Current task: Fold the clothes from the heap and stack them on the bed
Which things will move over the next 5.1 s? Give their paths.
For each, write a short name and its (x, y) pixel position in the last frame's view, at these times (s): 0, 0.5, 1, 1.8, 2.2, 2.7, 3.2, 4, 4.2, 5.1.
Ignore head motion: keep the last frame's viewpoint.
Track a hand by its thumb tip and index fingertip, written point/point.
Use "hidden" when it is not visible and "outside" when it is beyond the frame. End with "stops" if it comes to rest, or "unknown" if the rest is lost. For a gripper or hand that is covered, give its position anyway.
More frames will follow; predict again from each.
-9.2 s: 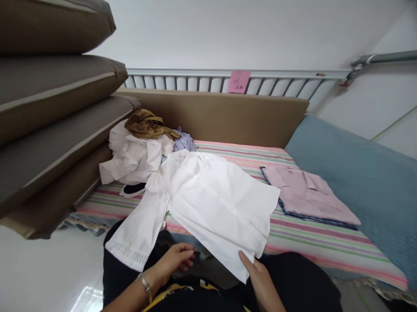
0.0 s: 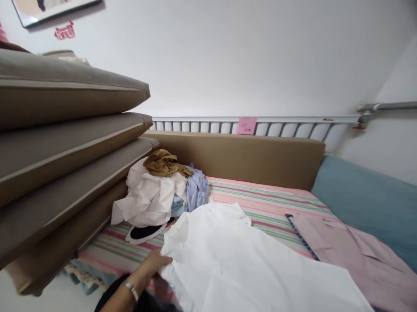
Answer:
white shirt: (244, 264) (296, 251) (276, 134) (237, 259) (239, 264) (239, 261) (236, 262) (223, 232) (218, 228) (218, 240)
left hand: (177, 260)/(174, 256) (182, 200)/(180, 198) (168, 128)/(168, 129) (170, 260)/(164, 261) (192, 260)/(190, 242) (193, 273)/(194, 251) (190, 270)/(192, 251) (219, 258)/(223, 252) (218, 254)/(220, 241) (201, 231)/(207, 220)

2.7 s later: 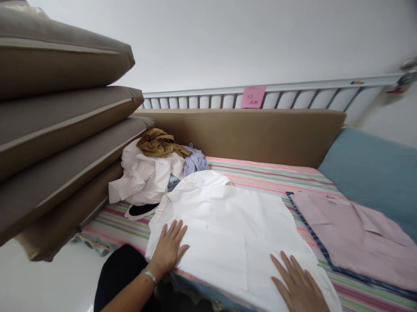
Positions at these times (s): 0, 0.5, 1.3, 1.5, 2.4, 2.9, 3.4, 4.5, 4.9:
white shirt: (231, 236) (228, 237) (219, 212) (215, 209) (215, 219) (208, 218) (209, 227) (210, 233) (200, 227)
left hand: (186, 246)/(188, 228) (183, 244)/(187, 227) (213, 233)/(217, 228) (212, 230)/(214, 218) (195, 209)/(201, 200) (193, 210)/(198, 203) (191, 201)/(192, 201) (183, 195)/(186, 202) (184, 198)/(187, 197)
right hand: (276, 282)/(271, 258) (274, 277)/(271, 257) (221, 174)/(224, 176) (219, 171)/(220, 172) (208, 190)/(208, 189) (211, 176)/(212, 178) (259, 222)/(262, 225) (259, 214)/(258, 215) (192, 187)/(196, 188)

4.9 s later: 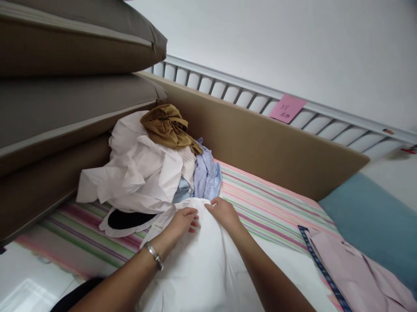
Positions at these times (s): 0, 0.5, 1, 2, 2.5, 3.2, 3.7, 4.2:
white shirt: (215, 264) (203, 262) (224, 276) (228, 276) (237, 274) outside outside outside
left hand: (197, 215)/(199, 212) (188, 194)/(191, 202) (196, 210)/(195, 203) (189, 209)/(188, 206) (189, 200)/(189, 203) (181, 299)/(176, 296) outside outside
right hand: (211, 202)/(212, 203) (191, 210)/(190, 211) (286, 260)/(287, 251) (282, 255)/(288, 246) (282, 255)/(288, 246) outside/(292, 298) outside outside

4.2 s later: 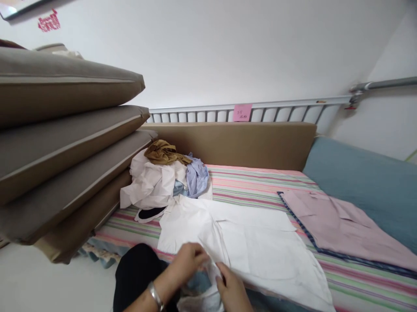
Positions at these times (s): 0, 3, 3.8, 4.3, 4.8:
white shirt: (241, 247) (224, 235) (221, 236) (218, 235) (227, 231)
left hand: (206, 253)/(207, 257) (193, 196)/(192, 195) (190, 198)/(188, 199) (188, 195)/(188, 196) (218, 220)/(219, 210)
right hand: (218, 276)/(208, 264) (229, 228)/(226, 229) (226, 225)/(223, 227) (223, 227)/(222, 230) (262, 221)/(264, 214)

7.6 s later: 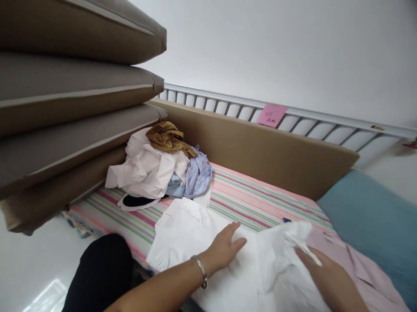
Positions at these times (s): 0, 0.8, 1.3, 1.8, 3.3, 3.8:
white shirt: (241, 260) (198, 239) (183, 245) (195, 249) (193, 243) (195, 231)
left hand: (244, 237)/(239, 221) (176, 201)/(188, 208) (172, 210)/(178, 215) (176, 215)/(175, 216) (181, 236)/(181, 220) unknown

